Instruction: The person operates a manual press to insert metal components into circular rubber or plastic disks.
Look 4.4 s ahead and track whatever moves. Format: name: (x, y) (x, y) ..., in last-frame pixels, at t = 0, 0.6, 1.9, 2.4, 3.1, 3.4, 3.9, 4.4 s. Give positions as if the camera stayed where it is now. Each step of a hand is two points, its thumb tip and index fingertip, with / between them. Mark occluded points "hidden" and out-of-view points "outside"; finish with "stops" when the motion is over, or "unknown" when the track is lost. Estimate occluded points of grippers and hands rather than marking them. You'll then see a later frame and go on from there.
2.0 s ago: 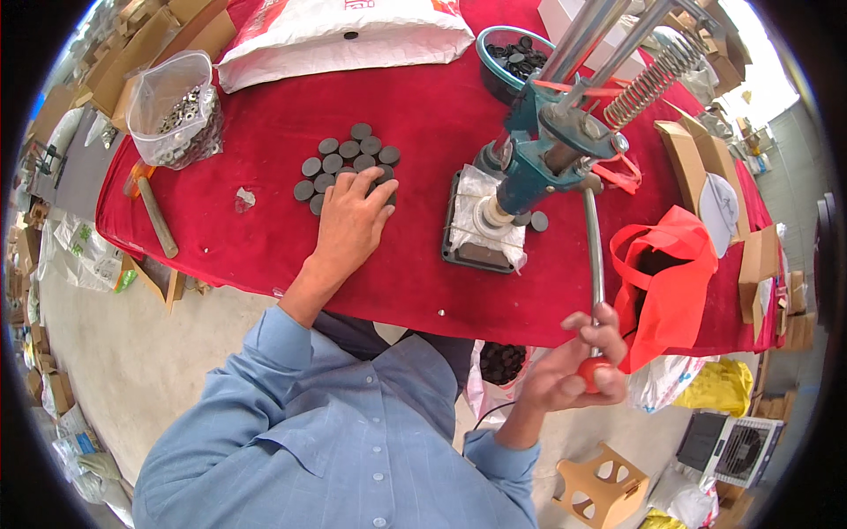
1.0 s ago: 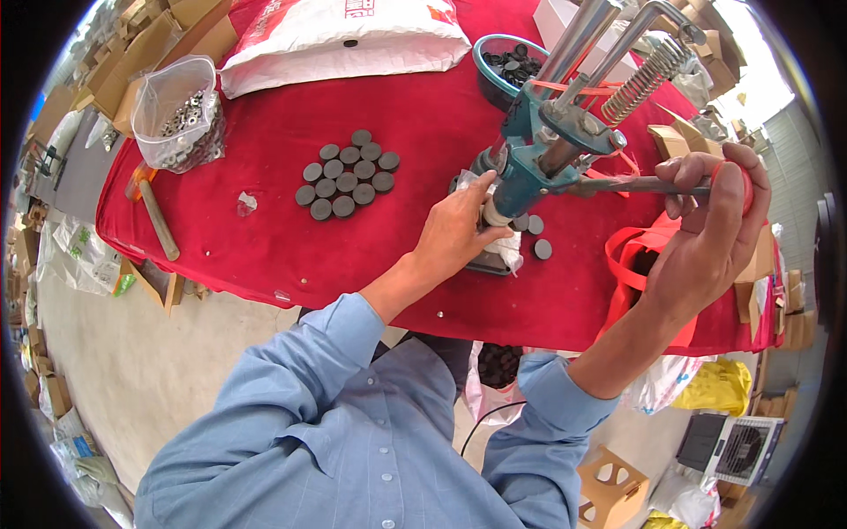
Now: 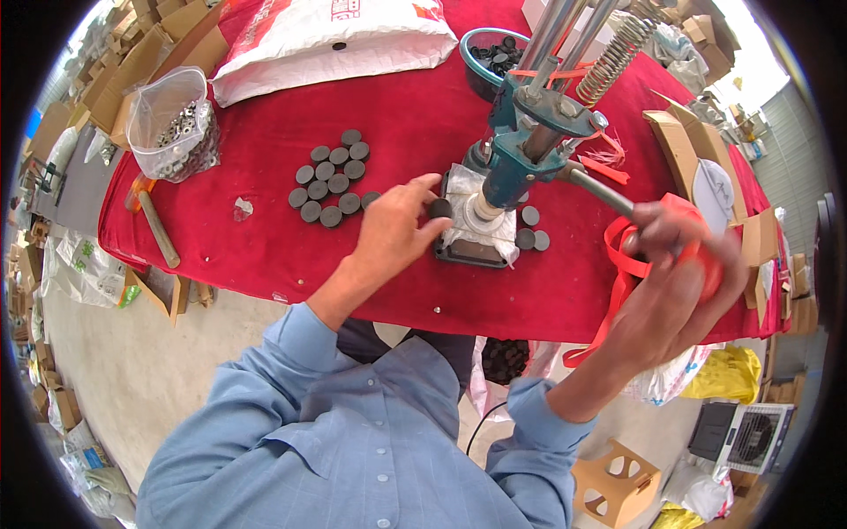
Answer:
press lever with red knob: (625, 208) (594, 244) (588, 251) (632, 167) (610, 236) (637, 158) (583, 260) (627, 192)
dark gray disk: (349, 204) hidden (349, 224) hidden hidden hidden hidden hidden
dark gray disk: (331, 217) (331, 217) (331, 217) (331, 217) (343, 245) (464, 213) hidden hidden
left hand: (442, 222)/(434, 175) (402, 214)/(398, 186) (358, 240)/(362, 206) (487, 225)/(477, 166) (357, 254)/(350, 221) (467, 228)/(454, 174) (392, 209)/(382, 182) (334, 234)/(331, 210)
right hand: (693, 261)/(707, 224) (601, 364)/(632, 329) (594, 375)/(621, 333) (724, 150)/(708, 121) (647, 345)/(668, 290) (724, 133)/(703, 104) (579, 383)/(605, 345) (719, 227)/(711, 178)

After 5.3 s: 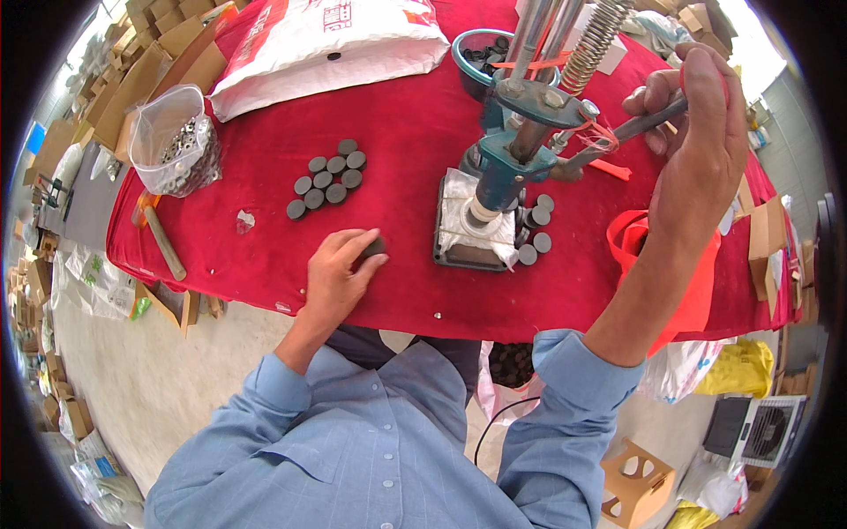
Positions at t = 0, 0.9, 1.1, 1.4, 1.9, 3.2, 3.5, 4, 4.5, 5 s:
press lever with red knob: (633, 128) (578, 255) (588, 256) (614, 191) (618, 190) (621, 171) (600, 236) (607, 223) (622, 175) (585, 249)
dark gray disk: (336, 193) (336, 193) (336, 193) (336, 193) (336, 193) (468, 217) hidden hidden hidden hidden
dark gray disk: (314, 198) (314, 198) (314, 198) (314, 198) (314, 198) (314, 198) (314, 198) (354, 212) hidden hidden
dark gray disk: (295, 209) (299, 209) (299, 209) (361, 217) (469, 216) hidden hidden hidden hidden hidden
left hand: (382, 255)/(378, 225) (349, 209)/(343, 193) (309, 213)/(299, 196) (378, 226)/(358, 195) (493, 231)/(477, 181) (487, 228)/(478, 181) (424, 213)/(415, 185) (369, 222)/(360, 195) (484, 226)/(473, 184) (363, 192)/(357, 171)
right hand: (701, 59)/(672, 46) (580, 385)/(605, 345) (588, 390)/(612, 344) (727, 256)/(721, 194) (727, 243)/(714, 184) (741, 170)/(709, 126) (634, 372)/(651, 304) (670, 337)/(681, 261) (726, 177)/(697, 138) (594, 386)/(618, 321)

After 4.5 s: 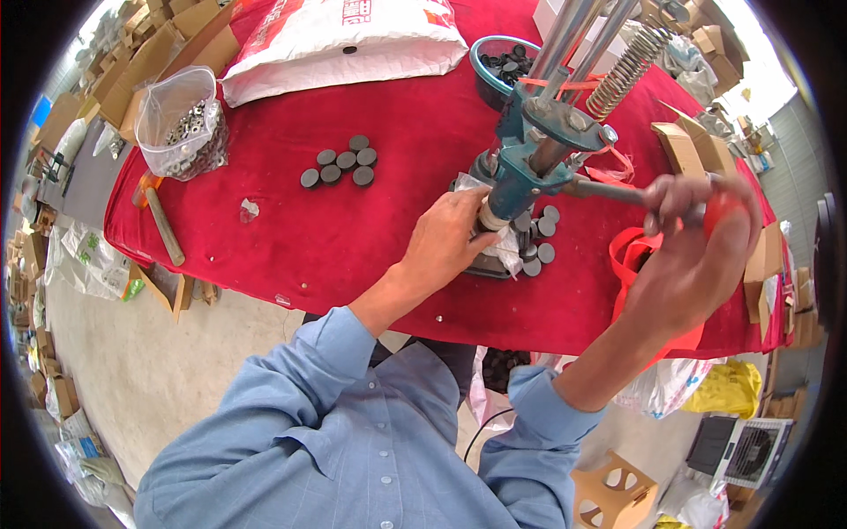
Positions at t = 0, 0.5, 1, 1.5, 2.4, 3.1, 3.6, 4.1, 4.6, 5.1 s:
press lever with red knob: (638, 197) (594, 265) (643, 164) (588, 276) (629, 215) (633, 213) (624, 233) (606, 257) (635, 206) (599, 259)
dark gray disk: (359, 143) (359, 143) (359, 143) (359, 143) (359, 143) (414, 178) hidden hidden hidden hidden
dark gray disk: (345, 160) (345, 160) (345, 160) (345, 160) (345, 160) (345, 160) (345, 160) (371, 187) hidden hidden
dark gray disk: (331, 173) (331, 173) (331, 173) (331, 173) (331, 173) (331, 173) (331, 173) (331, 173) (331, 173) (318, 210)
left hand: (491, 232)/(484, 190) (371, 189)/(367, 168) (489, 237)/(481, 186) (380, 167)/(382, 143) (490, 231)/(480, 180) (422, 187)/(417, 163) (469, 218)/(458, 174) (384, 196)/(376, 163) (490, 235)/(476, 180) (340, 220)/(340, 198)
right hand: (736, 209)/(712, 169) (594, 398)/(621, 337) (734, 125)/(698, 112) (578, 399)/(593, 348) (719, 282)/(685, 229) (722, 266)/(685, 216) (684, 334)/(657, 272) (624, 389)/(623, 314) (730, 243)/(683, 202) (608, 392)/(610, 324)

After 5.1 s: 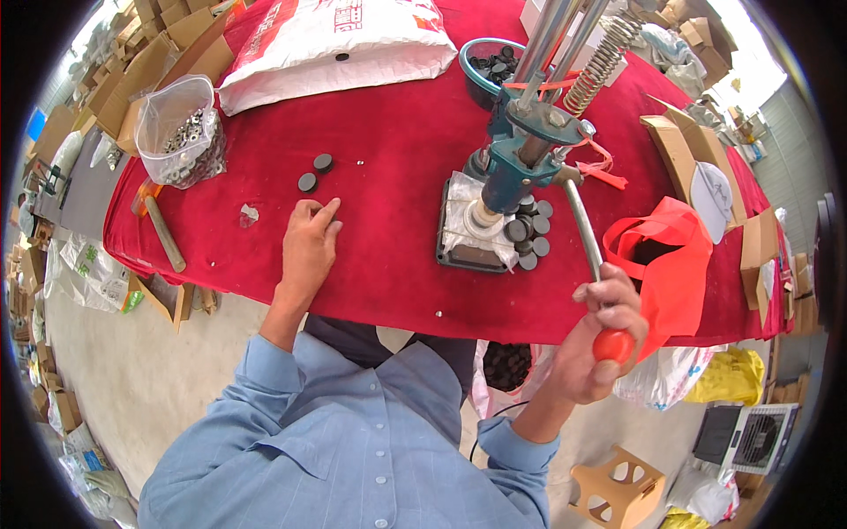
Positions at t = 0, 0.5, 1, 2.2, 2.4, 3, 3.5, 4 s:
press lever with red knob: (590, 246) (625, 181) (602, 231) (625, 177) (622, 186) (602, 233) (618, 194) (591, 244)
dark gray disk: (323, 163) (323, 163) (323, 163) (323, 163) (323, 163) (362, 178) hidden hidden
dark gray disk: (318, 212) (467, 225) hidden hidden hidden hidden hidden hidden
dark gray disk: (307, 183) (307, 183) (307, 183) (473, 219) hidden hidden hidden hidden
left hand: (339, 222)/(337, 201) (482, 234)/(468, 207) (425, 197)/(409, 166) (496, 234)/(476, 178) (491, 230)/(472, 178) (378, 189)/(367, 162) (495, 236)/(481, 185) (470, 236)/(457, 187)
right hand: (607, 374)/(605, 309) (726, 181)/(672, 157) (643, 357)/(618, 292) (728, 173)/(675, 146) (721, 211)/(668, 180) (647, 357)/(622, 289) (713, 238)/(656, 208) (615, 376)/(601, 311)

